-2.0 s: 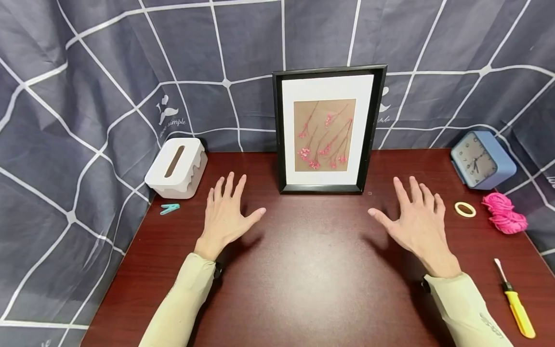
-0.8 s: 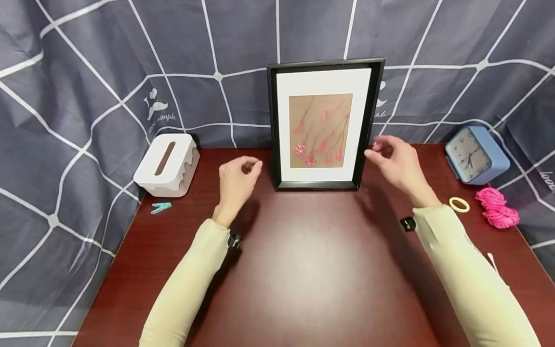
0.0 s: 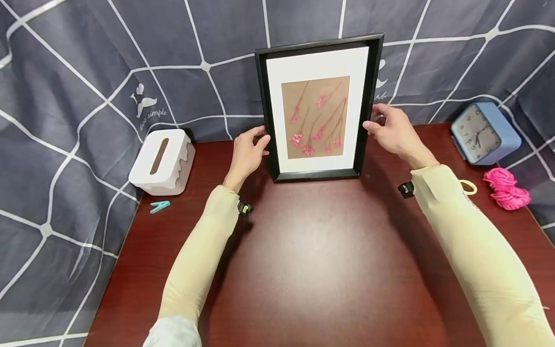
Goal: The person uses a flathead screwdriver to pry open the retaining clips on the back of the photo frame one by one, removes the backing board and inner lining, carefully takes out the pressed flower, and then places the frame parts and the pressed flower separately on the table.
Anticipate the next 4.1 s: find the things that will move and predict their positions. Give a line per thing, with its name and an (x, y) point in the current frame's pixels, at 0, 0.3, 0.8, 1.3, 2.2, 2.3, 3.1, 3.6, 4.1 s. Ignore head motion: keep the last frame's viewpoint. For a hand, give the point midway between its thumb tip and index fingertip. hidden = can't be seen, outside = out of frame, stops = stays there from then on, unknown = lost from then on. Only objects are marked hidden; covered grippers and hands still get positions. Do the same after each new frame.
black photo frame: (317, 114) (317, 115) (322, 127) (325, 145) (331, 214) (331, 219) (325, 224) stops
left hand: (270, 131) (271, 136) (268, 142) (264, 160) (274, 202) (274, 207) (276, 223) stops
right hand: (368, 120) (371, 123) (376, 133) (383, 159) (389, 201) (390, 201) (377, 223) stops

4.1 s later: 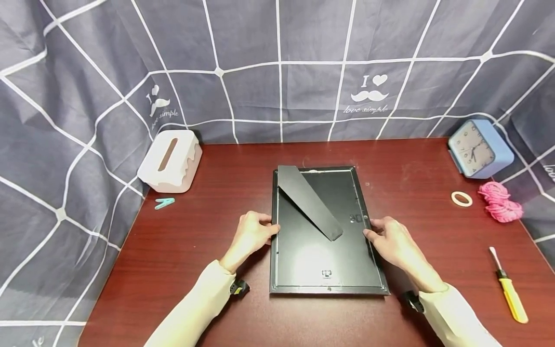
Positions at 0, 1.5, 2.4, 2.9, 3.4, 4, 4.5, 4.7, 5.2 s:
yellow-handled flathead screwdriver: (507, 285) (507, 285) (507, 285) (505, 278) (503, 274) (393, 236) (329, 242) (317, 248) (306, 250)
left hand: (280, 225) (277, 228) (278, 257) (277, 257) stops
right hand: (371, 227) (386, 223) unknown

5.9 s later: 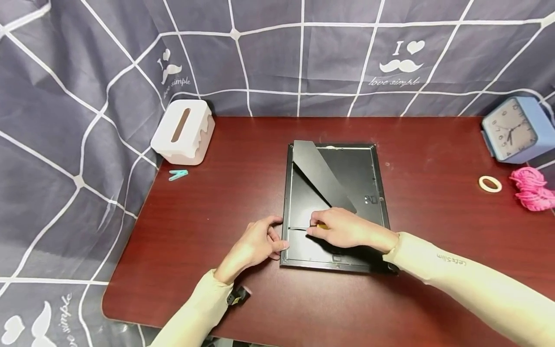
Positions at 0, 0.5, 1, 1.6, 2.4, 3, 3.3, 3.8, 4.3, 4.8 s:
yellow-handled flathead screwdriver: (321, 228) (318, 227) (318, 226) (319, 226) (319, 226) (317, 225) (316, 225) (325, 230) (341, 237) (341, 224)
left hand: (289, 232) (287, 230) (288, 231) (288, 231) (287, 233) (288, 232) (287, 232) (284, 209) (291, 191) (291, 193)
right hand: (314, 232) (313, 230) (311, 229) (314, 229) (312, 230) (312, 229) (311, 230) (318, 233) (332, 240) (333, 226)

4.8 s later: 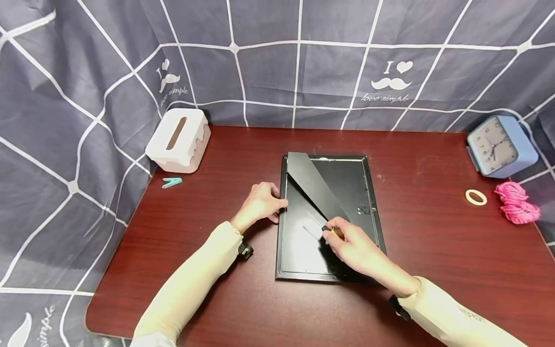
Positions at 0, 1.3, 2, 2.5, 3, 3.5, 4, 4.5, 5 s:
black photo frame: (329, 214) (350, 221) (353, 221) (352, 219) (352, 217) (355, 221) (361, 226) stops
yellow-handled flathead screwdriver: (335, 232) (313, 220) (308, 221) (307, 221) (306, 221) (333, 217) (342, 199) (331, 202) (330, 202)
left hand: (286, 202) (312, 239) (285, 194) (285, 194) (285, 194) (287, 190) (285, 221) (297, 208) (301, 204)
right hand: (327, 234) (312, 220) (308, 227) (307, 226) (307, 225) (327, 215) (335, 201) (328, 203) (327, 202)

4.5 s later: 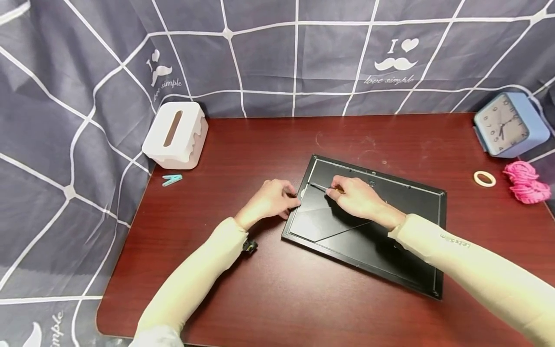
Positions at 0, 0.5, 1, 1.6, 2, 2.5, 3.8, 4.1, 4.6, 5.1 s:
black photo frame: (369, 219) (369, 219) (369, 218) (369, 217) (369, 217) (371, 218) (373, 220) (371, 219) (369, 214) (361, 211)
yellow-handled flathead screwdriver: (336, 193) (334, 192) (334, 192) (335, 192) (336, 192) (329, 193) (337, 192) (348, 196) (353, 206) (349, 203)
left hand: (301, 201) (305, 197) (305, 197) (305, 197) (305, 196) (307, 198) (306, 200) (303, 209) (319, 172) (307, 177)
right hand: (333, 193) (331, 192) (331, 192) (331, 192) (331, 192) (324, 192) (331, 194) (341, 197) (346, 207) (344, 205)

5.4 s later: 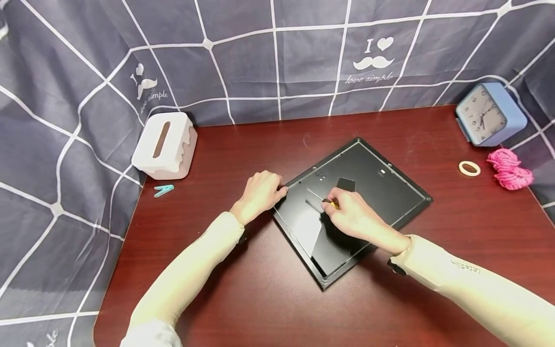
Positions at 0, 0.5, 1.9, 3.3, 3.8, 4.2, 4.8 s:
black photo frame: (344, 203) (345, 205) (336, 186) stops
yellow-handled flathead screwdriver: (333, 203) (325, 223) (316, 226) (330, 215) (317, 172) (309, 170) (306, 172)
left hand: (283, 190) (289, 219) (299, 215) (297, 208) (294, 177) stops
right hand: (329, 206) (320, 226) (316, 225) (328, 214) (316, 171) (307, 168) (306, 171)

